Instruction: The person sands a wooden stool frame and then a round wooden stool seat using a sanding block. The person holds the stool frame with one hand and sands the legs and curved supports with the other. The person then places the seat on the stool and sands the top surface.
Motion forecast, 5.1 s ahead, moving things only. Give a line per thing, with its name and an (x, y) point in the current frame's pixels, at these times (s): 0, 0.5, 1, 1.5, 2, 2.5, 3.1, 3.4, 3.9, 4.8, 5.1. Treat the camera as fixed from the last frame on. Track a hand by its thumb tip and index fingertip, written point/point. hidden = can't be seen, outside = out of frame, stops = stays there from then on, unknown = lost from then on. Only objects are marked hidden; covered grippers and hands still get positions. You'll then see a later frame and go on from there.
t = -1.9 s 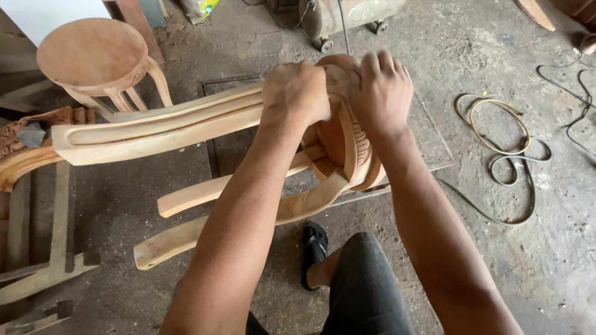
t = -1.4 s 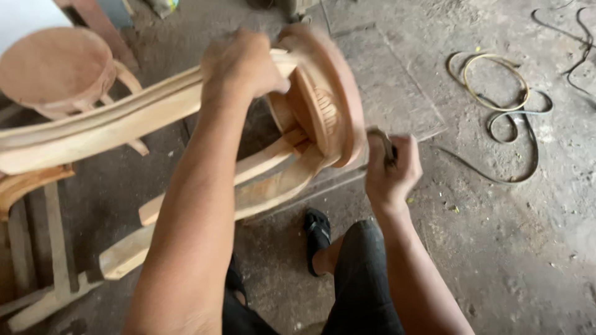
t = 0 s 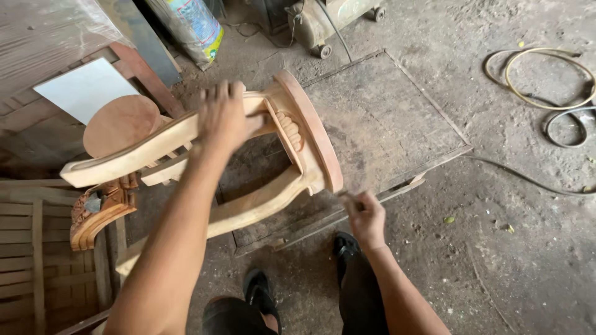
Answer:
folded gray sandpaper pad: (348, 200) (356, 197) (366, 181) (342, 139) (350, 168) (355, 137) (358, 139) (369, 163) (368, 162) (338, 139) (340, 170)
left hand: (268, 128)/(241, 89) (252, 178)/(245, 155) (274, 169)/(258, 152) (277, 165)/(264, 157) (266, 155)/(259, 149) (269, 150)/(263, 143) (268, 141)/(260, 127) (269, 139)/(261, 122) (267, 138)/(259, 121) stops
right hand: (347, 192)/(356, 201) (354, 197)/(356, 196) (358, 176)/(365, 174) (337, 143)/(346, 147) (341, 154)/(351, 160) (340, 132)/(353, 140) (349, 139)/(360, 147) (364, 163)/(372, 173) (364, 159)/(368, 169) (331, 135)/(338, 140) (335, 164)/(338, 165)

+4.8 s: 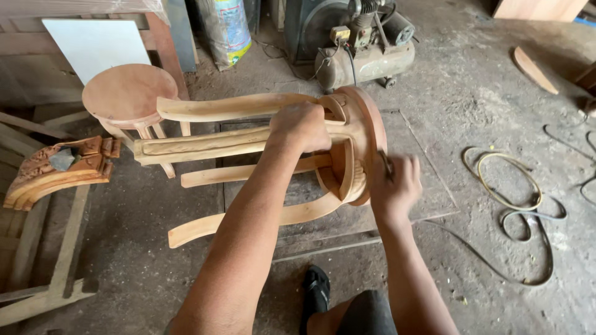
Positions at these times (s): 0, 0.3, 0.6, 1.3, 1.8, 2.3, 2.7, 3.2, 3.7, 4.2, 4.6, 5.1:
tall round wooden stool with curved legs: (303, 154) (308, 151) (311, 152) (293, 180) (298, 184) (292, 173) (292, 175) (293, 173) (291, 172) (291, 178) (294, 177) (298, 173)
folded gray sandpaper pad: (386, 166) (371, 194) (389, 198) (361, 230) (340, 256) (294, 204) (291, 199) (285, 200) (277, 200) (269, 200) (278, 194) (295, 188)
left hand: (318, 141)/(315, 127) (321, 139)/(317, 126) (320, 150)/(317, 141) (312, 191)/(306, 162) (333, 279)/(341, 250) (301, 201)/(300, 195) (307, 197)/(300, 196) (306, 193)/(302, 197) (320, 191)/(313, 193) (275, 196)/(274, 194) (291, 191)/(286, 189) (306, 183)/(299, 185)
right hand: (380, 159)/(385, 166) (368, 187)/(370, 189) (385, 194)/(389, 190) (348, 225)/(353, 218) (341, 252)/(343, 243) (320, 138)/(354, 107) (319, 141)/(359, 110) (318, 139)/(358, 107) (317, 140)/(358, 106) (320, 139)/(358, 107) (320, 141)/(354, 108) (337, 137)/(363, 106)

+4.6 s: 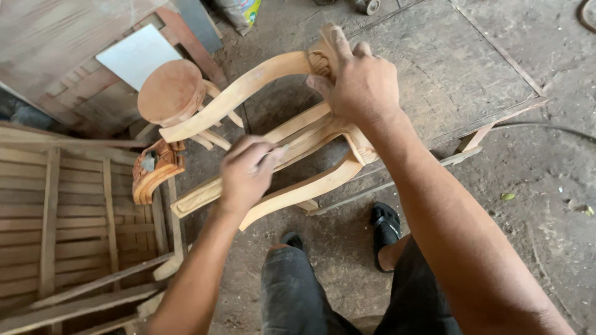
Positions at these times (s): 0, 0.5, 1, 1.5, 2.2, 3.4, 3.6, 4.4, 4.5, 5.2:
tall round wooden stool with curved legs: (303, 128) (303, 124) (299, 126) (299, 128) (308, 134) (301, 132) (297, 131) (281, 109) (289, 114) outside
folded gray sandpaper pad: (275, 153) (288, 143) (325, 124) (310, 143) (183, 196) (310, 157) (308, 150) (301, 124) (294, 124) (286, 86)
left hand: (287, 147)/(282, 146) (299, 134)/(291, 138) (320, 124)/(313, 129) (308, 143)/(306, 144) (179, 193)/(175, 195) (304, 147)/(303, 154) (348, 132)/(345, 132) (299, 113)/(303, 116) (303, 123)/(307, 124) (248, 25)/(282, 23)
right hand: (311, 82)/(340, 27) (327, 71)/(345, 21) (331, 71)/(348, 39) (334, 77)/(354, 43) (353, 74)/(363, 47) (344, 71)/(351, 43) (345, 74)/(358, 58) (341, 152)/(367, 118) (341, 162)/(364, 130) (447, 23)/(447, 29)

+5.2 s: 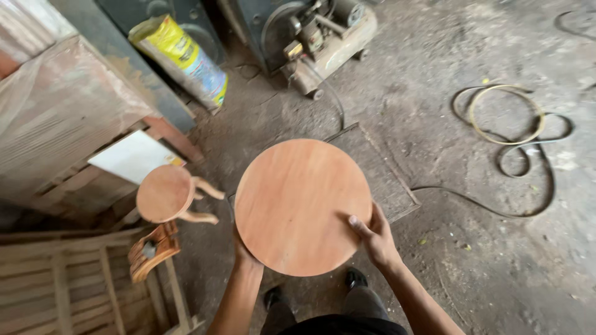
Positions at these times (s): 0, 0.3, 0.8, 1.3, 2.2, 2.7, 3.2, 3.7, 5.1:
tall round wooden stool with curved legs: (303, 207) (285, 203) (286, 201) (286, 201) (286, 201) (286, 201) (286, 201) (286, 201) (266, 208)
folded gray sandpaper pad: (265, 227) (262, 226) (256, 223) (284, 237) (302, 293) (284, 304) (304, 308) (293, 316) (325, 224)
left hand: (239, 211)/(258, 195) (237, 206)/(251, 195) (257, 222)/(273, 211) (289, 244)/(300, 235) (302, 279)/(319, 279) (292, 283)/(307, 288) (290, 309)/(295, 294) (281, 319)/(280, 315) (302, 220)/(303, 189)
right hand: (351, 217)/(356, 198) (336, 209)/(351, 192) (253, 257)/(275, 234) (277, 263)/(284, 250) (284, 324)/(293, 303) outside/(276, 320) (300, 315)/(306, 301) (285, 329)/(287, 314) (335, 228)/(328, 224)

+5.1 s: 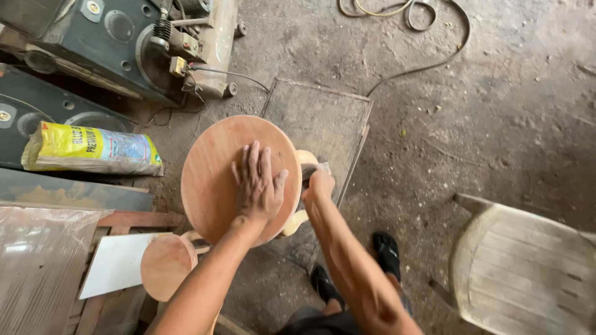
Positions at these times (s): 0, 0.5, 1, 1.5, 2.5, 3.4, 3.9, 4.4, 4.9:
tall round wooden stool with curved legs: (242, 181) (247, 179) (257, 169) (261, 162) (245, 163) (243, 167) (253, 171) (256, 178) (251, 179)
folded gray sandpaper pad: (315, 173) (330, 148) (309, 159) (325, 166) (305, 167) (297, 176) (278, 200) (247, 147) (243, 139)
left hand: (285, 174)/(266, 150) (283, 178)/(263, 153) (286, 182)/(266, 156) (288, 182)/(266, 156) (265, 165)/(252, 152) (234, 164)/(209, 169) (224, 169)/(220, 185) (223, 175)/(225, 187) (219, 176)/(229, 188)
right hand: (324, 170)/(317, 172) (325, 153)/(317, 147) (309, 171)/(304, 159) (323, 169)/(322, 162) (305, 177)/(294, 159) (307, 185)/(290, 180) (283, 175)/(265, 172) (258, 154)/(240, 147) (252, 151)/(235, 143)

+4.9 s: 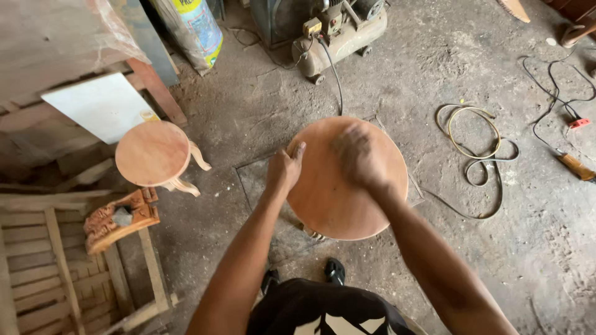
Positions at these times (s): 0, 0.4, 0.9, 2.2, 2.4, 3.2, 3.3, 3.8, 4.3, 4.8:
tall round wooden stool with curved legs: (345, 179) (346, 178) (343, 174) (349, 181) (349, 179) (359, 172) (357, 178) (362, 177) (357, 175) (350, 177)
folded gray sandpaper pad: (351, 140) (341, 183) (334, 218) (334, 224) (326, 153) (306, 138) (296, 175) (370, 145) (334, 170) (329, 149)
left hand: (302, 144)/(290, 156) (301, 145)/(289, 156) (300, 145)/(291, 159) (279, 164)/(297, 166) (282, 178)/(303, 172) (285, 178)/(304, 171) (284, 177)/(304, 170) (302, 149)/(300, 156) (304, 145)/(293, 151) (285, 140)/(291, 150)
right hand: (347, 154)/(342, 135) (343, 205)/(331, 192) (338, 239)/(327, 223) (334, 241)/(323, 226) (319, 170)/(311, 154) (301, 156)/(291, 140) (299, 178)/(285, 164) (352, 158)/(347, 139) (339, 170)/(334, 151) (329, 154)/(325, 135)

